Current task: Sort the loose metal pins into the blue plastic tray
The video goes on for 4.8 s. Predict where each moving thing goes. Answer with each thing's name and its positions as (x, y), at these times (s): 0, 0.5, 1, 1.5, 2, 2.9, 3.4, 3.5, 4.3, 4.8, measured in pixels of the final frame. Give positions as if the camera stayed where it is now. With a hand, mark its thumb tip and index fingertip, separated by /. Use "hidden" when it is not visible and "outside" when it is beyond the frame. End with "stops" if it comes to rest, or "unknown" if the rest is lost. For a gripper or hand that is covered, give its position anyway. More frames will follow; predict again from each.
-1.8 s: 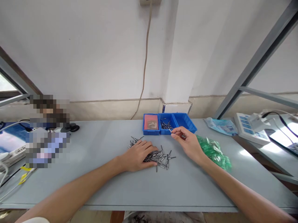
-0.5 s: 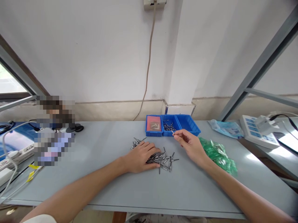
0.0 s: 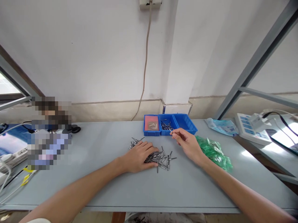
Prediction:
metal pin: (171, 131) (171, 132) (172, 131) (173, 131) (170, 133) (170, 134) (170, 135) (169, 135) (169, 134) (168, 137)

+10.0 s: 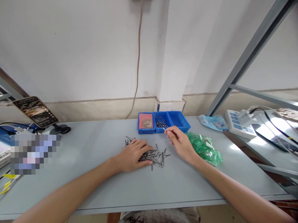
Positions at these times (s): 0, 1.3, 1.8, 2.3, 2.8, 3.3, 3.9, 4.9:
right hand: (168, 131)/(166, 134) (167, 130)/(166, 134) (167, 130)/(167, 134) (164, 135)/(168, 136) (168, 129)/(172, 138) (169, 127)/(169, 132) (167, 129)/(167, 126) (156, 152)/(157, 154)

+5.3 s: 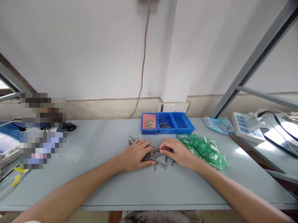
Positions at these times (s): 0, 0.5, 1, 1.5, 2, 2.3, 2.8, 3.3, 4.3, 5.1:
metal pin: (159, 151) (161, 144) (166, 137) (165, 137) (163, 143) (161, 145) (161, 143) (163, 139) (162, 143) (163, 140)
right hand: (161, 150)/(161, 153) (165, 141)/(162, 145) (167, 138)/(166, 140) (167, 138)/(168, 139) (165, 144)/(166, 145) (163, 144)/(164, 146) (164, 142)/(165, 144) (165, 139)/(167, 141) (164, 141)/(166, 143) (164, 139)/(168, 142)

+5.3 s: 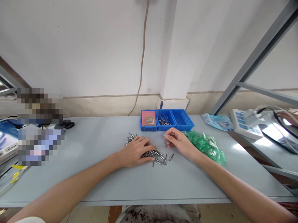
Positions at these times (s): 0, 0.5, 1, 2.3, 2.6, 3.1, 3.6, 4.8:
left hand: (155, 160)/(156, 152) (155, 160)/(155, 152) (154, 159)/(154, 152) (155, 164)/(155, 151) (155, 170)/(154, 151) (154, 164)/(155, 152) (151, 158)/(154, 151) (151, 158)/(151, 152)

